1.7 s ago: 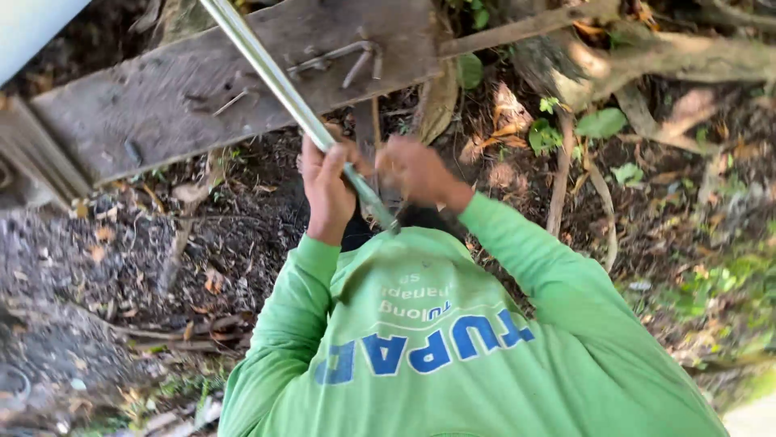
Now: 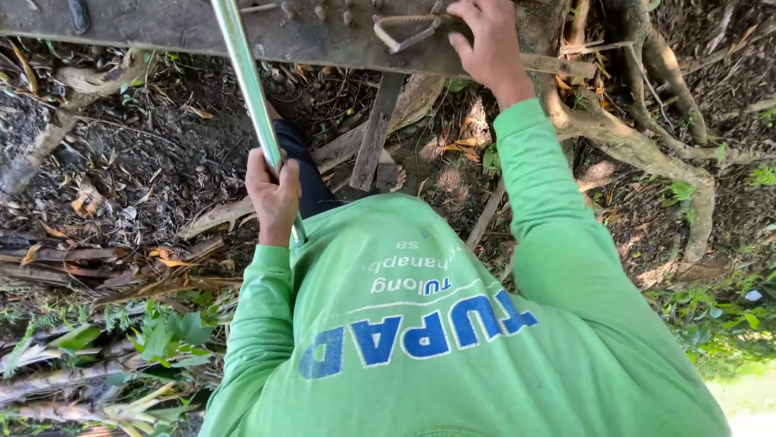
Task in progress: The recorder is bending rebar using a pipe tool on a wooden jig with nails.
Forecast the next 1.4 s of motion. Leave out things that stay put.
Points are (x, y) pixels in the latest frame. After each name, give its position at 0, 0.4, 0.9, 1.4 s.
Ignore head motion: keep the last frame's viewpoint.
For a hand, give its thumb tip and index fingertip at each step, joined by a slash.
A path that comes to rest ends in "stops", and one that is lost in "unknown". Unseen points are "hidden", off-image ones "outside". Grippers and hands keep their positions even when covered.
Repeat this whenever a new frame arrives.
shiny metal pipe: (255, 97) (268, 92) (381, 54) (532, 71)
bent rebar piece: (406, 19) (398, 11) (418, 1) outside
left hand: (291, 158)/(282, 157) (302, 158)/(293, 159) (374, 131)/(372, 115) (348, 4)/(337, 16)
right hand: (451, 35)/(456, 9) (449, 24)/(449, 12) (423, 116)/(420, 80) (542, 130)/(544, 139)

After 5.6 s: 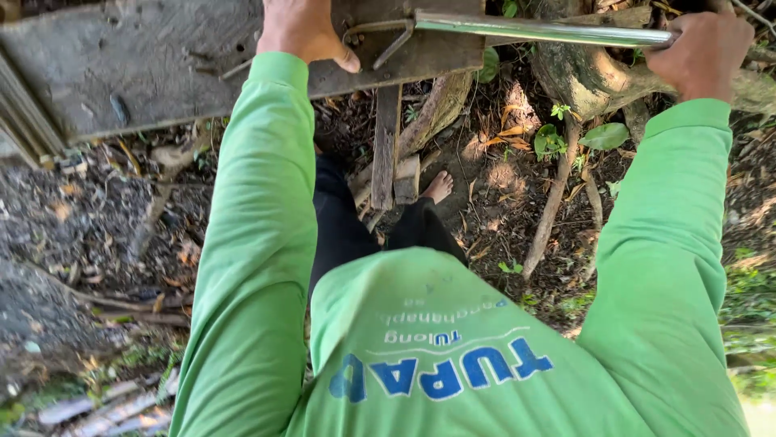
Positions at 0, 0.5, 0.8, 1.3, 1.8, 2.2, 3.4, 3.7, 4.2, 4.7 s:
shiny metal pipe: (564, 33) (560, 32) (558, 31) (554, 30) hidden hidden (466, 140) (444, 122) (413, 148) (411, 132)

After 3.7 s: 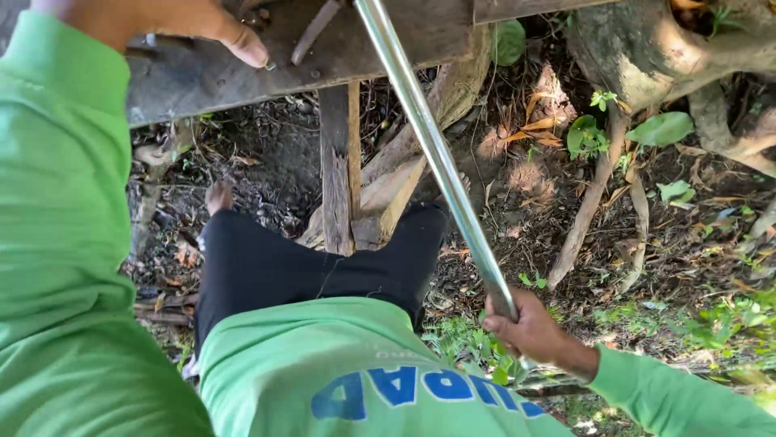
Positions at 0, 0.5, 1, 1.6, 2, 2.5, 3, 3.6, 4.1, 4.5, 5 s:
shiny metal pipe: (443, 164) (411, 193) (400, 179) (404, 194) (457, 237) (465, 205) (465, 225) (444, 218) (445, 198) (449, 185) (446, 178)
bent rebar piece: (336, 4) (336, 4) (336, 4) (336, 4) (336, 4) (336, 4) (303, 8) (290, 55) (306, 111) (327, 100) (306, 126)
left hand: (257, 66)/(228, 3) (302, 83)/outside (338, 89)/outside (353, 98)/outside (323, 86)/outside (296, 153)/(267, 137) (261, 59)/(263, 75) (252, 91)/(245, 90) (274, 145)/(267, 148) (281, 122)/(304, 133) (265, 148)/(278, 146)
right hand: (482, 324)/(493, 323) (400, 356)/(410, 355) (350, 334)/(358, 333) (344, 316)/(352, 321) (419, 345)/(431, 352) (472, 331)/(490, 330) (481, 342)/(502, 333) (491, 331)/(508, 323) (513, 301)/(535, 285) (518, 283)/(530, 263) (530, 268)/(553, 261)

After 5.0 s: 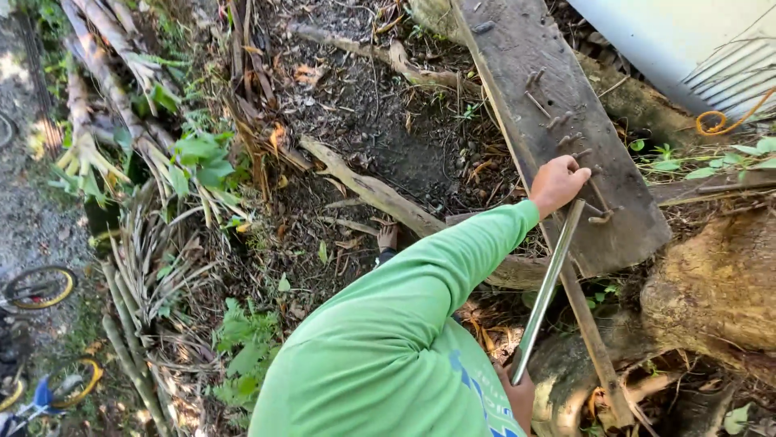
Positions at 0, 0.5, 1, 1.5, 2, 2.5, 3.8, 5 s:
shiny metal pipe: (547, 291) (565, 261) (551, 192) (535, 194) (537, 194) (543, 181) (459, 198) (493, 182)
bent rebar piece: (599, 198) (600, 198) (587, 207) (564, 207) (582, 184) (582, 187) hidden (593, 160)
left hand: (589, 171)/(578, 174) (580, 166)/(580, 177) (564, 151)/(573, 167) (567, 180)/(562, 190) (565, 187)/(559, 189) (558, 178)/(548, 183) (495, 190)/(500, 185) (514, 187)/(515, 161)
right hand: (498, 366)/(502, 378) (513, 340)/(519, 352) (505, 261)/(513, 268) (555, 211)/(576, 203) (573, 190)/(588, 178) (573, 193)/(583, 171) (585, 174)/(604, 147) (604, 170)/(625, 144)

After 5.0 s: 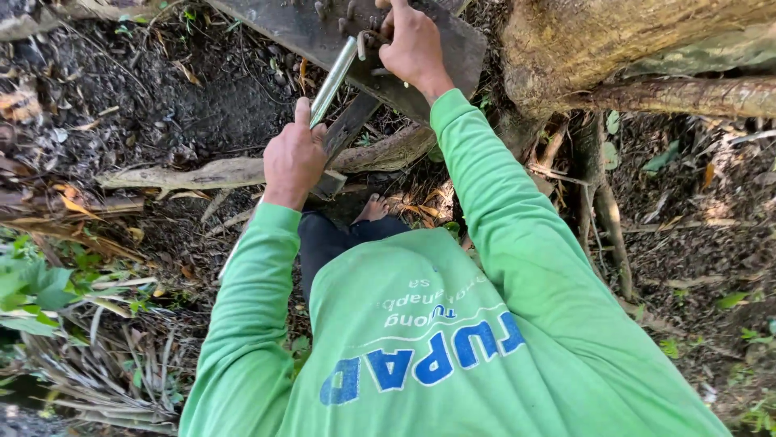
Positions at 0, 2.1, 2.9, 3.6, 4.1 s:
shiny metal pipe: (297, 140) (350, 95) (295, 66) (262, 122) (290, 182)
bent rebar piece: (371, 34) hidden (463, 68) (462, 75) (528, 111)
left hand: (321, 129)/(300, 100) (366, 100)/(359, 79) (371, 83)/(340, 70) (350, 153)/(329, 134) (281, 202)/(268, 191)

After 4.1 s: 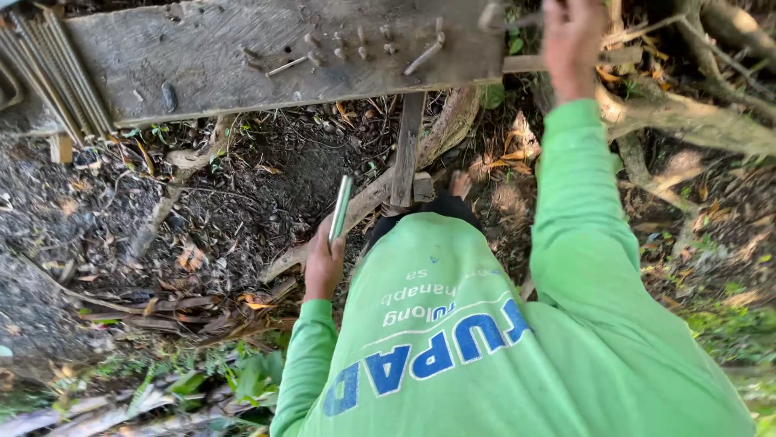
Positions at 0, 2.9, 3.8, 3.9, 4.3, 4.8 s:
shiny metal pipe: (338, 218) (270, 296) (311, 253) (319, 272) (306, 279) (309, 239)
straight rebar piece: hidden (254, 8) (424, 52) (420, 55) (408, 72) (313, 69)
left hand: (338, 239)/(327, 234) (290, 300)/(291, 308) (326, 273)/(322, 276) (333, 287)/(328, 293) (323, 289)/(322, 294) (322, 258)/(314, 260)
right hand: outside outside (475, 33)/(474, 34) (473, 36)/(472, 37) (445, 71)/(446, 65) (363, 71)/(365, 60)

